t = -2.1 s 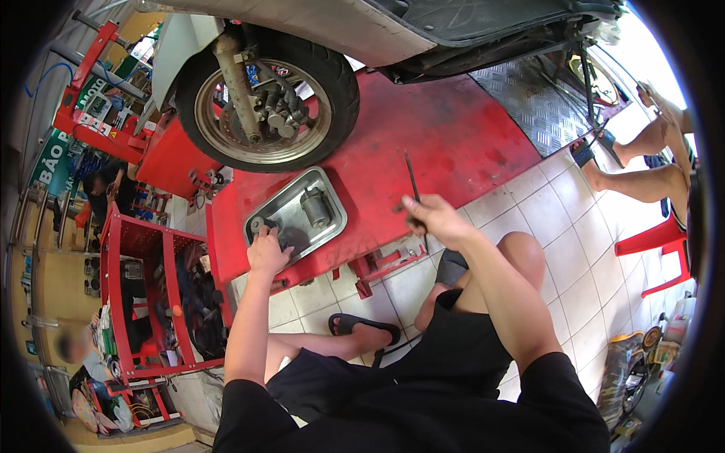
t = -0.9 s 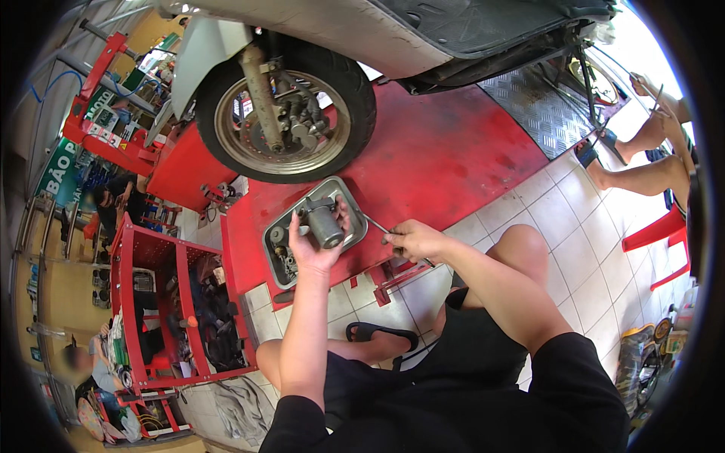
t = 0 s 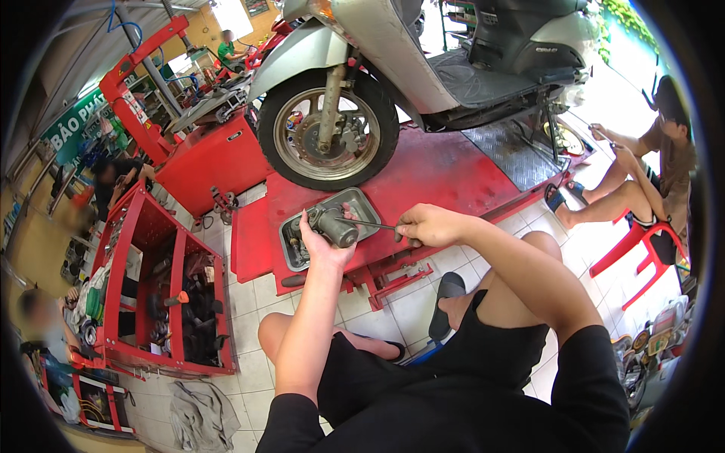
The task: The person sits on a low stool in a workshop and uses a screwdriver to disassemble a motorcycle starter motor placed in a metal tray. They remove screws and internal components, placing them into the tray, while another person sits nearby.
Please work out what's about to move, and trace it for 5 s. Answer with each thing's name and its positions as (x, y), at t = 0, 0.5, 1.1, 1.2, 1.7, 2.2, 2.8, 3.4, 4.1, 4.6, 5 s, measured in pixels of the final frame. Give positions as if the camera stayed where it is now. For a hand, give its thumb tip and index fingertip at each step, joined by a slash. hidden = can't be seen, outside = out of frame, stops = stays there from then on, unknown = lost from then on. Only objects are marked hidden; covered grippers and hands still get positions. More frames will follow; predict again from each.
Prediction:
cylindrical metal starter motor: (335, 228) (298, 249) (286, 224) (289, 214) (245, 254) (276, 229) (324, 228) (323, 221) (322, 222) (330, 220) (339, 212)
long dark screwdriver: (391, 228) (333, 253) (313, 191) (320, 189) (307, 216) (331, 222) (359, 216) (355, 223) (354, 226) (359, 222) (372, 215)
left hand: (304, 210)/(337, 201) (266, 230)/(299, 218) (252, 208)/(288, 198) (255, 196)/(290, 188) (226, 233)/(246, 236) (261, 207)/(281, 208) (301, 208)/(324, 211) (295, 208)/(317, 203) (300, 211)/(320, 203) (309, 210)/(327, 203) (316, 202)/(331, 197)
right hand: (398, 228)/(399, 238) (353, 248)/(354, 252) (322, 197)/(321, 198) (321, 192)/(321, 191) (322, 221)/(324, 220) (339, 225)/(346, 235) (367, 215)/(369, 233) (365, 224)/(364, 241) (365, 227)/(363, 241) (367, 221)/(363, 233) (374, 216)/(375, 219)

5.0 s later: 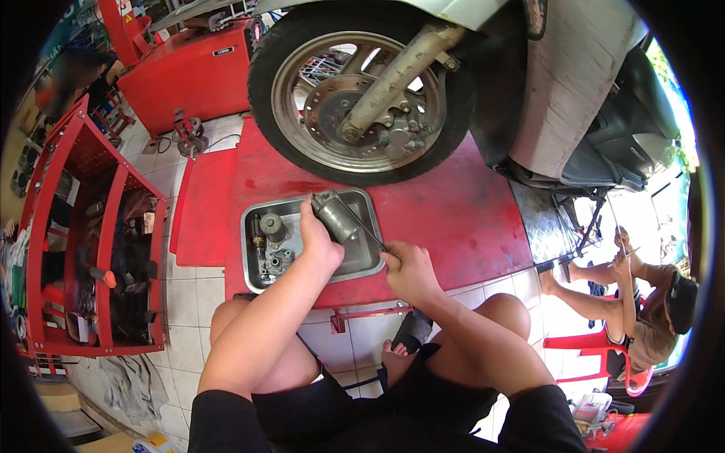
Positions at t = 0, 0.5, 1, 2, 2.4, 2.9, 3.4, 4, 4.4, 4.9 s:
long dark screwdriver: (382, 246) (371, 258) (368, 266) (367, 271) (367, 273) (369, 270) (375, 270) (375, 274) (373, 272) (371, 279)
left hand: (308, 194)/(331, 193) (319, 192)/(341, 195) (330, 194)/(353, 198) (334, 194)/(357, 203) (333, 194)/(356, 205) (332, 195)/(356, 205) (329, 196)/(352, 200) (330, 196)/(355, 203) stops
right hand: (385, 251)/(384, 250) (368, 271)/(371, 268) (364, 281)/(359, 270) (362, 286)/(359, 275) (359, 281)/(356, 277) (366, 275)/(360, 275) (370, 266)/(364, 269) (367, 264)/(361, 269) (364, 264)/(360, 265) (361, 275)/(360, 271)

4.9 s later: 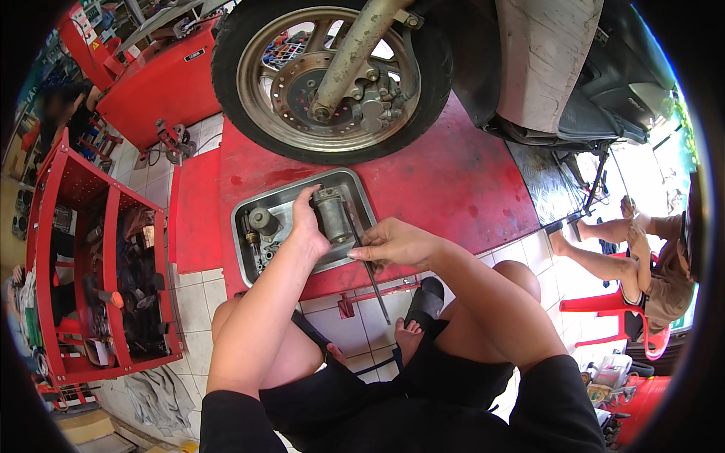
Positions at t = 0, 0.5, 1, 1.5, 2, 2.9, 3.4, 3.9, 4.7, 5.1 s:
cylindrical metal starter motor: (332, 216) (329, 216) (328, 215) (325, 216) (321, 217) (317, 197) (311, 194) (311, 197) (314, 196) (317, 198)
long dark screwdriver: (367, 263) (367, 262) (361, 265) (361, 264) (371, 254) (363, 232) (351, 226) (350, 224) (354, 230) (354, 237)
left hand: (316, 185)/(343, 192) (314, 186)/(337, 193) (313, 185)/(338, 193) (312, 186)/(336, 193) (305, 189)/(324, 193) (298, 160)/(319, 171) (285, 158)/(314, 167) (285, 157)/(311, 166) (285, 157)/(315, 166) (293, 160)/(321, 169)
right hand: (356, 261)/(356, 256) (354, 266)/(354, 263) (355, 271)/(352, 265) (351, 267)/(351, 264) (357, 254)/(363, 256) (354, 224)/(350, 222) (353, 238)/(344, 235) (354, 231)/(352, 241) (356, 234)/(349, 251) (357, 236)/(352, 256)

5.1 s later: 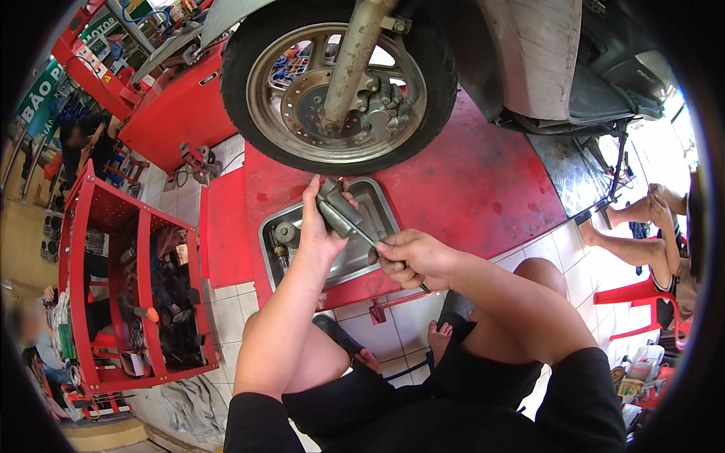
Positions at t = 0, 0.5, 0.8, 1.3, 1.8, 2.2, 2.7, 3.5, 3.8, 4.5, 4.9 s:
cylindrical metal starter motor: (338, 210) (340, 216) (352, 222) (366, 229) (364, 226) (358, 225) stops
long dark screwdriver: (375, 246) (378, 248) (379, 266) (376, 281) (371, 286) (379, 279) (376, 273) (377, 273) (371, 270) (375, 270) (379, 273)
left hand: (311, 176)/(340, 181) (316, 184)/(330, 188) (335, 186)/(345, 190) (352, 191)/(371, 204) (348, 187)/(367, 199) (338, 184)/(361, 198) (336, 182)/(359, 197) (335, 181)/(354, 193) (330, 182)/(347, 195) (335, 180)/(353, 195) (337, 180)/(355, 196)
right hand: (378, 244)/(374, 264) (381, 257)/(389, 258) (378, 283)/(392, 273) (372, 290)/(367, 285) (370, 286)/(367, 292) (367, 269)/(370, 281) (371, 283)/(368, 281) (373, 288)/(370, 279) (369, 280)/(362, 275) (373, 283)/(375, 281) (377, 288)/(378, 284)

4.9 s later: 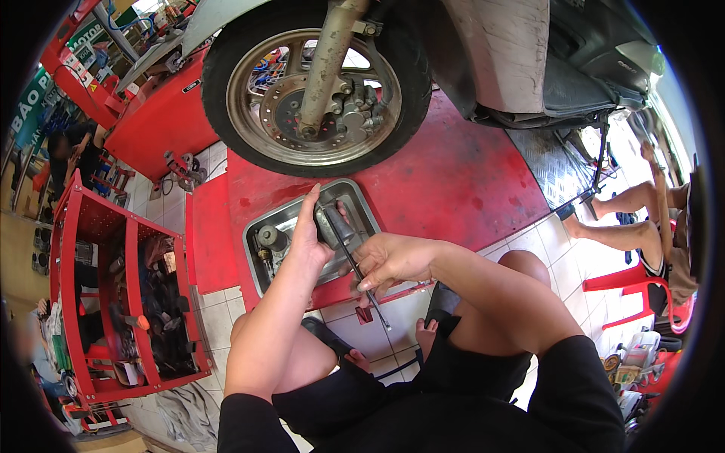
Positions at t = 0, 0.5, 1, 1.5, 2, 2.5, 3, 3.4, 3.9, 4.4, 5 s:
cylindrical metal starter motor: (333, 223) (331, 226) (316, 223) (316, 222) (312, 219) (308, 220) (333, 227) (338, 228) (342, 227) (327, 223) (327, 218)
long dark screwdriver: (358, 272) (357, 265) (349, 266) (342, 262) (337, 263) (335, 262) (368, 278) (359, 277) (363, 268) (386, 266) (382, 233)
left hand: (314, 182)/(333, 197) (310, 185)/(327, 199) (296, 185)/(315, 195) (299, 185)/(316, 200) (297, 183)/(312, 196) (295, 186)/(309, 199) (316, 190)/(328, 199) (324, 190)/(336, 201) (332, 191)/(339, 200) (329, 189)/(325, 200) (344, 194)/(325, 201)
right hand: (356, 286)/(358, 283) (358, 279)/(348, 276) (342, 272)/(337, 269) (339, 280)/(329, 261) (339, 282)/(321, 266) (333, 277)/(327, 261) (354, 289)/(366, 275) (360, 291)/(356, 265) (363, 281)/(357, 266) (380, 272)/(383, 258) (404, 246)/(397, 238)

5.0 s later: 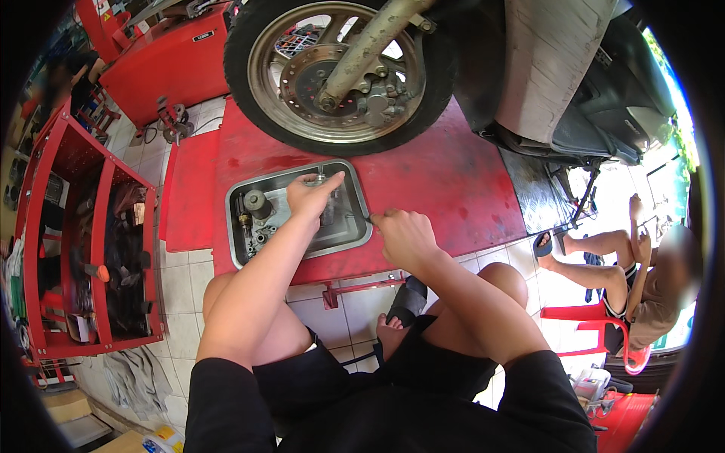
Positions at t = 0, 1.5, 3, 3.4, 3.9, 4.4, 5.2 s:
cylindrical metal starter motor: (317, 195) (317, 192) (241, 204) (236, 204) (236, 208) (250, 199) (248, 203)
long dark screwdriver: (372, 220) (369, 214) (318, 187) (359, 201) (366, 199) (361, 186) (350, 199)
left hand: (341, 174)/(318, 178) (342, 177)/(315, 176) (221, 164)/(227, 174) (217, 167)/(224, 177) (215, 170)/(222, 181) (231, 161)/(237, 171) (227, 161)/(235, 172)
right hand: (391, 237)/(385, 228) (393, 230)/(387, 222) (330, 193)/(332, 192) (369, 203)/(371, 202) (378, 206)/(380, 203) (371, 199)/(372, 195) (365, 206)/(368, 203)

